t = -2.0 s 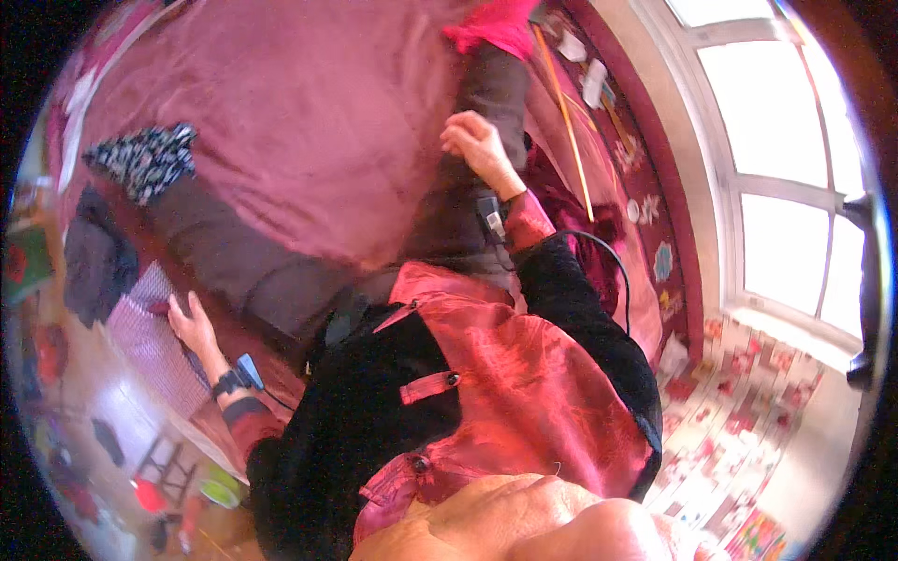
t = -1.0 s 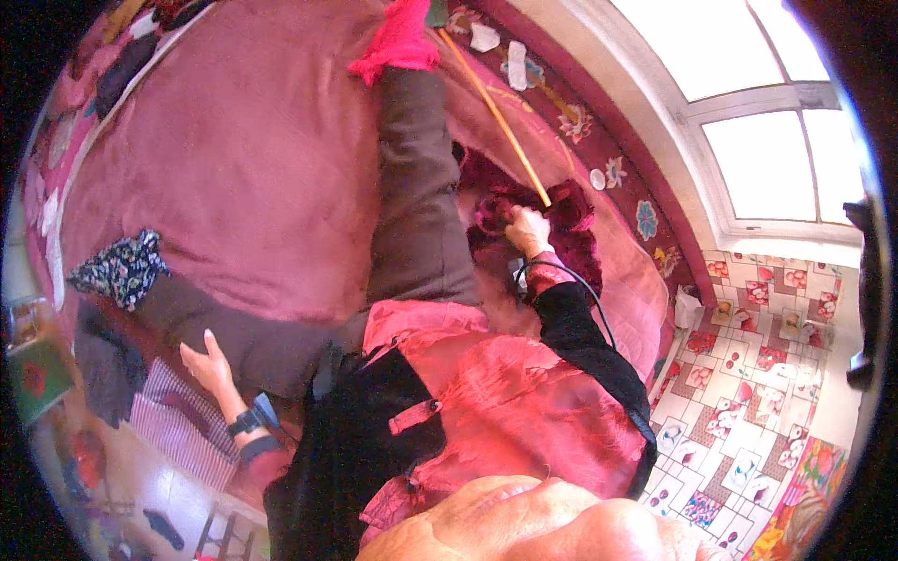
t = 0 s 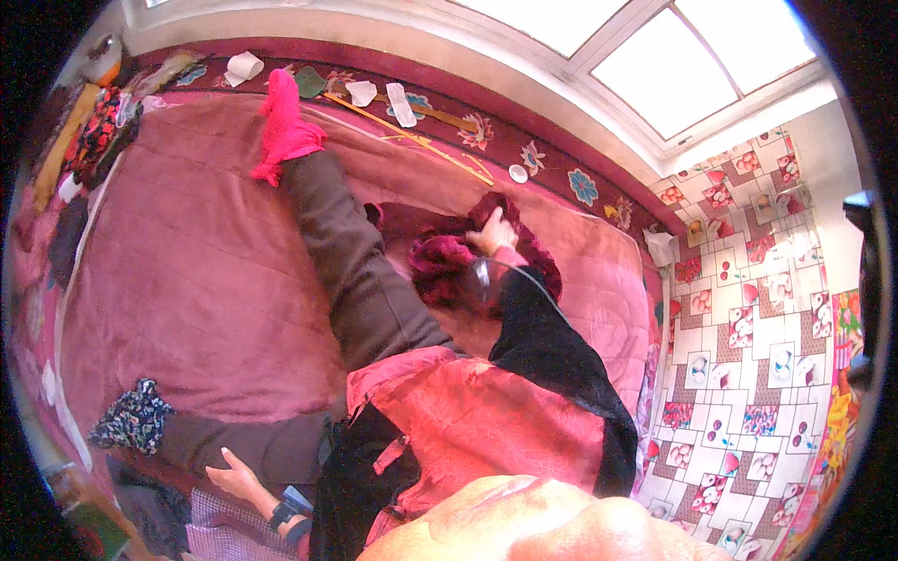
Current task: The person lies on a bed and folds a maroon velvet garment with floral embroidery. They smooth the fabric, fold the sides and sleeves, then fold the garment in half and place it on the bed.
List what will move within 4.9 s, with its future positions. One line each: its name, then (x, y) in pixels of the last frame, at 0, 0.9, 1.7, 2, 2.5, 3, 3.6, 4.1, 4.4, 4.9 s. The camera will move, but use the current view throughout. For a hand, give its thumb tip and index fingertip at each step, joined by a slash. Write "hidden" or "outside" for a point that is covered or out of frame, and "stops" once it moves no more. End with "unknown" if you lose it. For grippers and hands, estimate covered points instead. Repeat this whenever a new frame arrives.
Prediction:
maroon velvet jacket with floral embroidery: (463, 252) (137, 227) (207, 349) (220, 350) (237, 364) (232, 362) (230, 352) (228, 355) (223, 372) (220, 376)
left hand: (214, 440)/(196, 462) (199, 390)/(187, 376) (241, 352)/(248, 346) (245, 376)/(251, 374) (263, 403)/(262, 392) (236, 414)/(234, 400) (255, 384)/(254, 365) (286, 390)/(251, 366) (296, 399)/(279, 382) (289, 402)/(280, 387)
right hand: (473, 229)/(502, 210) (195, 214)/(166, 183) (285, 372)/(272, 364) (299, 367)/(282, 361) (301, 340)/(305, 344) (273, 330)/(259, 322) (306, 399)/(286, 380) (302, 399)/(281, 382) (332, 408)/(312, 402) (326, 414)/(313, 408)

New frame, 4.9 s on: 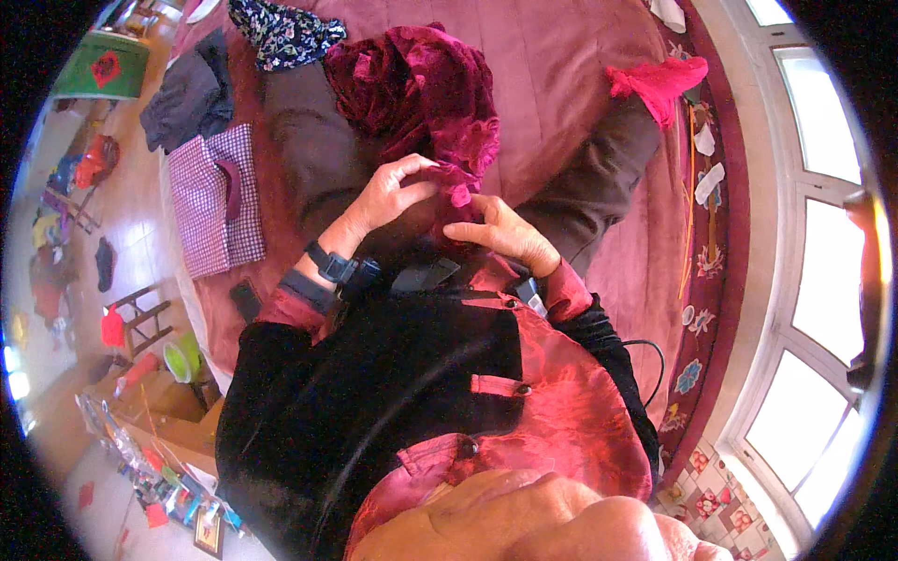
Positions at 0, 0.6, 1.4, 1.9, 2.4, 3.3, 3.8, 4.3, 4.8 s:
maroon velvet jacket with floral embroidery: (421, 101) (500, 103) (494, 121) (502, 88) outside (457, 38) (462, 35) (509, 114) (477, 180)
left hand: (436, 187)/(447, 171) (400, 117)/(404, 107) (311, 94)/(321, 68) (144, 13)/outside unknown
right hand: (448, 233)/(440, 215) (627, 167)/(629, 145) (658, 174)/(650, 153) (751, 144)/(772, 121) (737, 17)/(729, 4) (486, 134)/(484, 116) (469, 148)/(478, 119) (592, 183)/(565, 153) (559, 139)/(542, 118)

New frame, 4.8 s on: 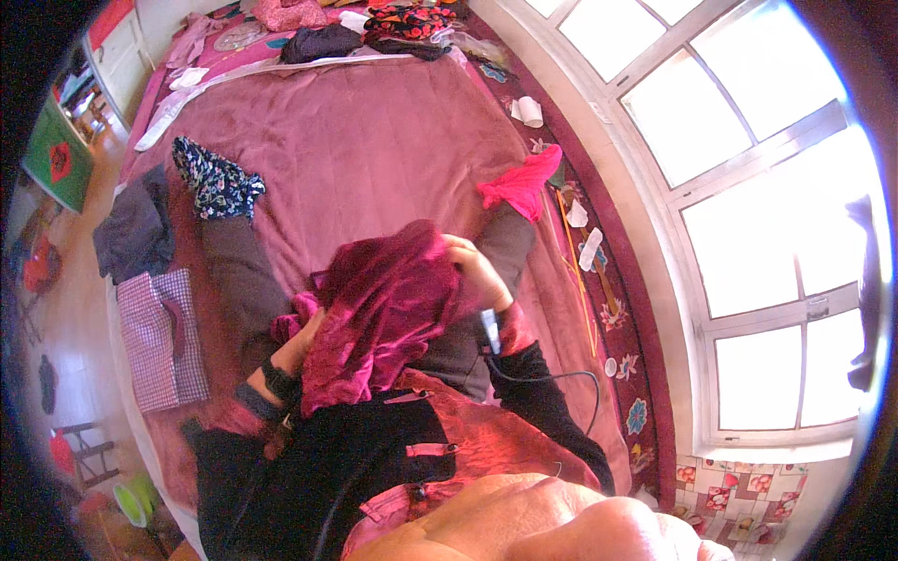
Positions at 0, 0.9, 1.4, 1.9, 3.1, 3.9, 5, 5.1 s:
maroon velvet jacket with floral embroidery: (382, 309) (349, 255) (386, 258) (366, 216) (366, 240) (346, 242) stops
left hand: (331, 304)/(361, 311) (354, 254)/(353, 241) (288, 205)/(294, 194) (197, 103)/(186, 85) (314, 277)/(291, 249) (265, 298)/(250, 281) (355, 305)/(346, 302) (359, 303)/(349, 298)
right hand: (439, 260)/(423, 247) (372, 272)/(404, 218) (478, 239)/(479, 221) (529, 130)/(536, 111) (427, 277)/(433, 265) (435, 282)/(440, 275) (431, 275)/(436, 264) (428, 277)/(431, 267)

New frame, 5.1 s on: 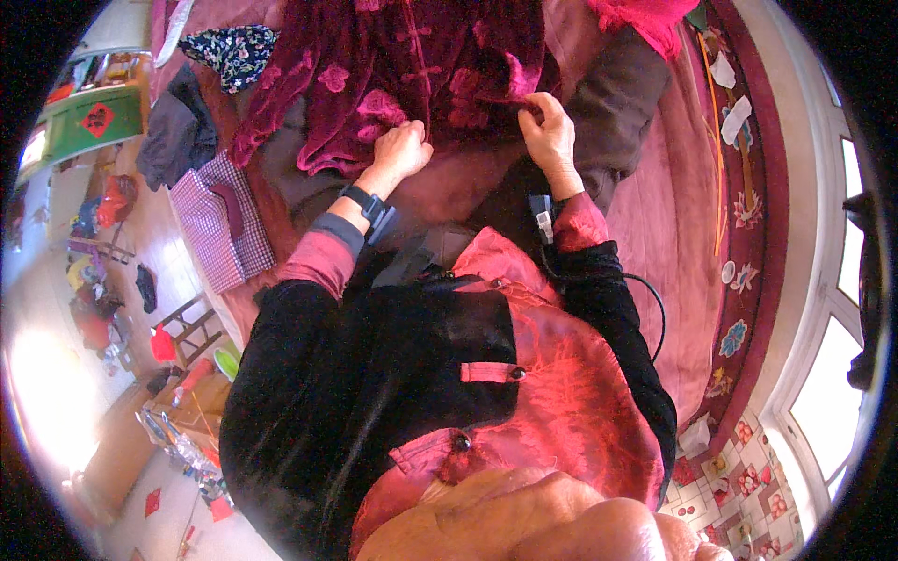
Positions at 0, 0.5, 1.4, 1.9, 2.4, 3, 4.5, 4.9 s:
maroon velvet jacket with floral embroidery: (414, 67) (417, 54) (395, 60) (392, 60) (393, 57) (403, 41) (427, 70) (425, 72)
left hand: (435, 140)/(422, 135) (457, 91)/(464, 89) (454, 152)/(466, 154) (438, 140)/(452, 142) (482, 157)/(473, 165) (461, 29)/(469, 42) (426, 143)/(418, 145) (426, 141)/(419, 142)
right hand: (522, 110)/(526, 97) (476, 123)/(472, 111) (452, 46)/(450, 36) (477, 20)/(471, 27) (450, 41)/(444, 45) (454, 46)/(443, 55) (558, 97)/(560, 95) (550, 100)/(550, 90)

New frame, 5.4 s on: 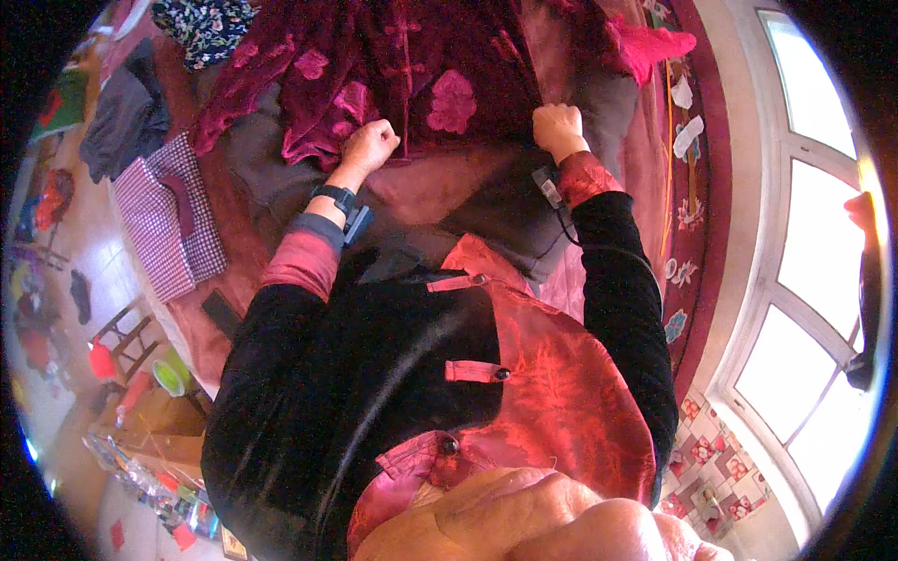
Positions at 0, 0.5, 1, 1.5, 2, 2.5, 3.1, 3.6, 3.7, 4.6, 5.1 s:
maroon velvet jacket with floral embroidery: (410, 70) (404, 50) (399, 57) (400, 66) (389, 72) (390, 68) (396, 67) (387, 53) (383, 52) (394, 40) (394, 45)
left hand: (399, 137)/(389, 137) (401, 142)/(392, 143) (322, 112)/(310, 110) (286, 109)/(277, 103) (261, 119)/(259, 112) (289, 152)/(272, 123) (258, 131)/(274, 121) (252, 153)/(262, 139) (248, 149)/(254, 131) (250, 101)/(240, 77) (301, 167)/(296, 134)
right hand: (541, 118)/(541, 118) (518, 132)/(520, 129) (514, 128)/(516, 123) (418, 141)/(423, 125) (396, 140)/(392, 130) (411, 128)/(411, 116) (414, 138)/(409, 124) (405, 155)/(397, 144) (404, 151)/(395, 144) (405, 152)/(396, 145) (405, 158)/(394, 146)

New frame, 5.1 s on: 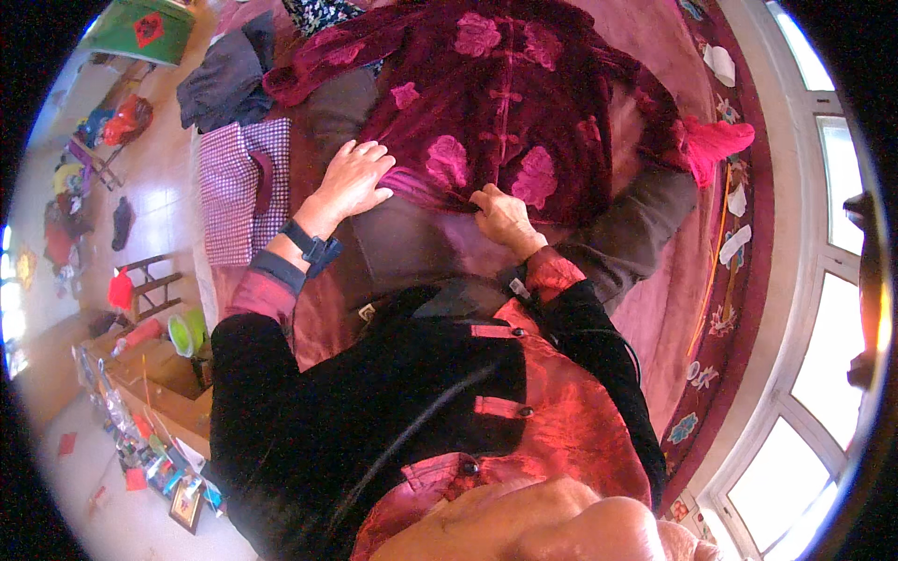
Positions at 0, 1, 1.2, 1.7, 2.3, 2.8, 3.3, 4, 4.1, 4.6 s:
left hand: (388, 191)/(392, 159) (398, 128)/(381, 123) (376, 119)/(371, 120) (387, 143)/(374, 138) (368, 139)/(363, 127) (345, 139)/(339, 131) (335, 144)/(332, 139) stops
right hand: (482, 213)/(474, 198) (492, 219)/(485, 205) (492, 220)/(485, 206) (492, 217)/(484, 203) (488, 218)/(483, 200) (537, 171)/(543, 155) (583, 190)/(588, 183) (653, 104)/(668, 94) (648, 106)/(666, 94) (660, 107)/(684, 103)

